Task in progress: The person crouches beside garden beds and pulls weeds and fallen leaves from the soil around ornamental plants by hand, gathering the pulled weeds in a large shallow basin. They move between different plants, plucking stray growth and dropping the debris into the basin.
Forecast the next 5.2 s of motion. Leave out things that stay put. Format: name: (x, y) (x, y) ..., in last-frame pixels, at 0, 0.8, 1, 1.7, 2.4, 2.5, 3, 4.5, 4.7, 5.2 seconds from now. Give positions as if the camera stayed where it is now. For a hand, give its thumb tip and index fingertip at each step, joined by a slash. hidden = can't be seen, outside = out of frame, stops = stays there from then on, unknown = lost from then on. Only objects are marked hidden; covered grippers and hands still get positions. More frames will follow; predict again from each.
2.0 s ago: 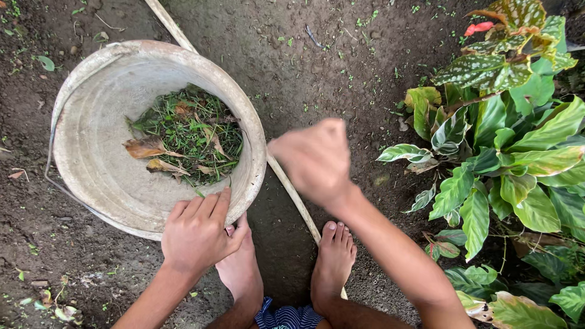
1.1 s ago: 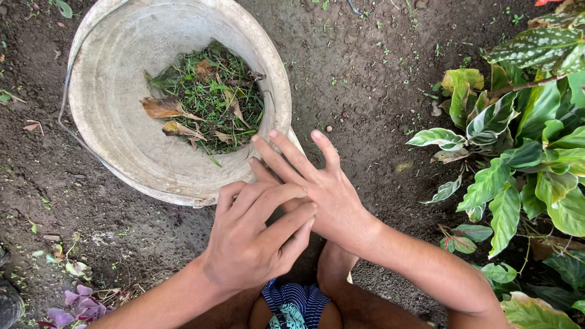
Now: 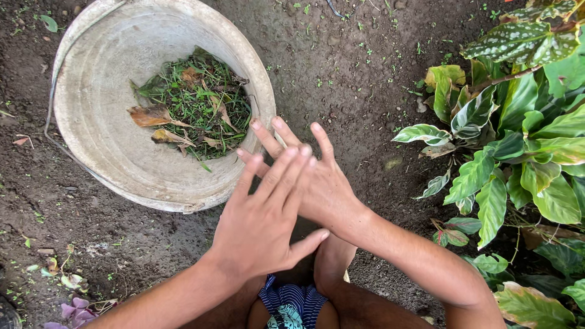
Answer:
off-white plastic bucket: (164, 102) (164, 102) (164, 102) outside outside outside outside outside stops
yellow leaf: (444, 76) (444, 76) (444, 76) (444, 76) (444, 76) (444, 76) (444, 76) hidden hidden (435, 116)
right hand: (265, 190)/(244, 153) (348, 198)/(352, 186) (357, 219)/(363, 201) (338, 186)/(339, 169) (267, 95)/(259, 79) (278, 91)/(270, 73) (344, 174)/(333, 160) (362, 140)/(389, 108) (397, 142)/(433, 125) (427, 161)/(480, 178)

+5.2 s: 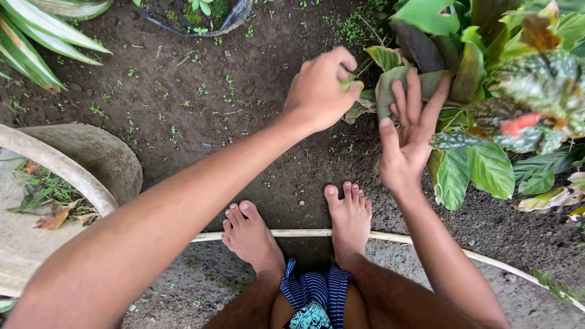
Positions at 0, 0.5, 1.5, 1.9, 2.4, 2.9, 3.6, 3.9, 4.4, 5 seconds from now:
left hand: (354, 88)/(350, 69) (365, 114)/(367, 116) (388, 101)/(388, 93) (381, 80)/(393, 51) (394, 60)/(396, 51) (371, 46)/(373, 26) (352, 67)/(356, 65) (352, 78)/(352, 78) (384, 81)/(373, 74) (376, 81)/(390, 71)
right hand: (383, 120)/(444, 85) (413, 106)/(446, 64) (406, 99)/(456, 56) (405, 100)/(456, 53) (403, 101)/(455, 54) (403, 102)/(453, 55) (405, 100)/(452, 54) (402, 101)/(451, 54) (403, 105)/(451, 61) (403, 109)/(451, 65)

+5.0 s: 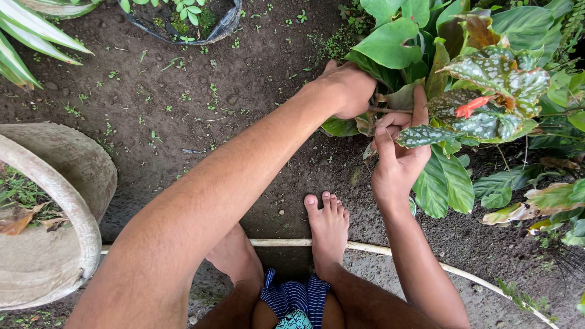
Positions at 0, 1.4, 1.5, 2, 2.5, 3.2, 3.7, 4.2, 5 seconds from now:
yellow leaf: (320, 96) (320, 96) (320, 96) (320, 96) (320, 96) (320, 96) (320, 96) (337, 84) (293, 101)
green weed sprig with narrow leaves: hidden hidden (343, 57) (163, 148) outside (1, 257) stops
left hand: (355, 99)/(368, 90) (370, 91)/(375, 80) (355, 80)/(360, 73) (191, 148)/(195, 153) (13, 257)/(13, 256) (271, 226)/(266, 201) (285, 166)/(281, 162) (326, 81)/(323, 72) (305, 96)/(291, 112)
right hand: (378, 126)/(420, 89) (377, 126)/(419, 88) (376, 126)/(417, 88) (346, 129)/(363, 104) (290, 178)/(284, 143) (308, 157)/(322, 114) (331, 128)/(375, 79) (341, 125)/(387, 78) (340, 118)/(389, 72)

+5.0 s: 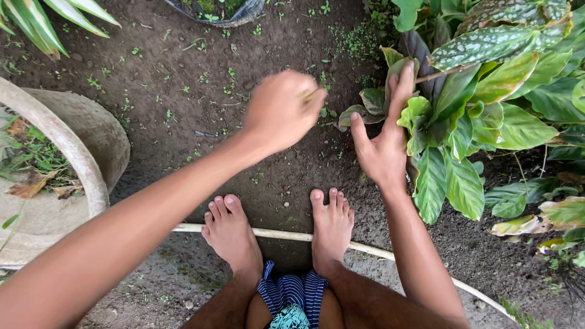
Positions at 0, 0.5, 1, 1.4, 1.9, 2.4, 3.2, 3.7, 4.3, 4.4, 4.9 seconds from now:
yellow leaf: (310, 95) (50, 238) (55, 230) stops
long-stemmed grass weed: hidden hidden hidden hidden hidden hidden hidden hidden (250, 62) (185, 74) hidden
left hand: (323, 91)/(307, 106) (66, 204)/(27, 196) (413, 134)/outside (452, 145)/(453, 87) (465, 142)/(462, 63) (378, 33)/outside (420, 12)/(408, 9) (390, 12)/(402, 15) (282, 94)/(283, 94) (230, 106)/(234, 104) (15, 187)/outside
right hand: (355, 117)/(411, 72) (353, 129)/(412, 79) (345, 136)/(393, 92) (318, 140)/(325, 87) (369, 101)/(401, 41) (367, 102)/(406, 48) (364, 111)/(400, 62) (366, 107)/(403, 57) (369, 94)/(405, 42) (370, 89)/(405, 37) (377, 81)/(410, 29)

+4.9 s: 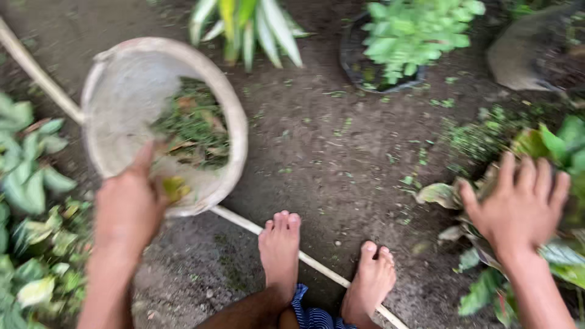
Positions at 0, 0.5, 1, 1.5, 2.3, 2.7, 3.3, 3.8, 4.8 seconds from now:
bunch of tiny green weeds: hidden hidden hidden (477, 137) (464, 110) (489, 137) (449, 117) (469, 135) (450, 144)
left hand: (176, 171)/(169, 158) (374, 226)/(361, 213) (477, 164)/(481, 117) (488, 147)/(499, 127) (478, 116)/(477, 115) (491, 146)/(496, 128) (459, 119)/(462, 115) (476, 144)/(480, 124) (444, 151)/(449, 145)
right hand: (463, 184)/(513, 155) (457, 199)/(512, 172) (452, 200)/(505, 175) stops

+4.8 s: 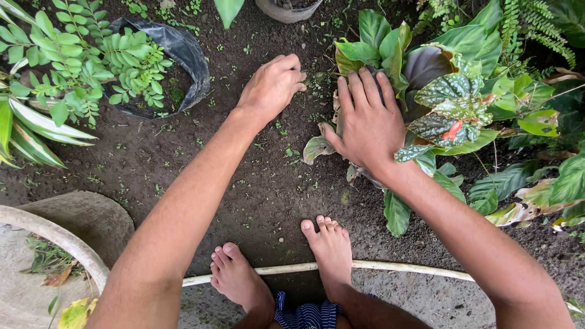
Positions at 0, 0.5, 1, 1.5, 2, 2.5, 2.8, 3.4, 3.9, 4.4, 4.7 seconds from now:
bunch of tiny green weeds: (301, 79) (274, 73) (292, 84) (310, 82) (318, 103) (302, 59) (295, 63) (301, 91) (155, 188) hidden hidden
left hand: (301, 88)/(301, 79) (290, 70)/(289, 67) (294, 84)/(289, 82) (324, 97)/(310, 71) (321, 99)/(317, 99) (305, 62)/(301, 52) (299, 62)/(298, 60) (302, 95)/(301, 89) (160, 198)/(159, 186) (56, 272)/(59, 270) (76, 240)/(71, 235)

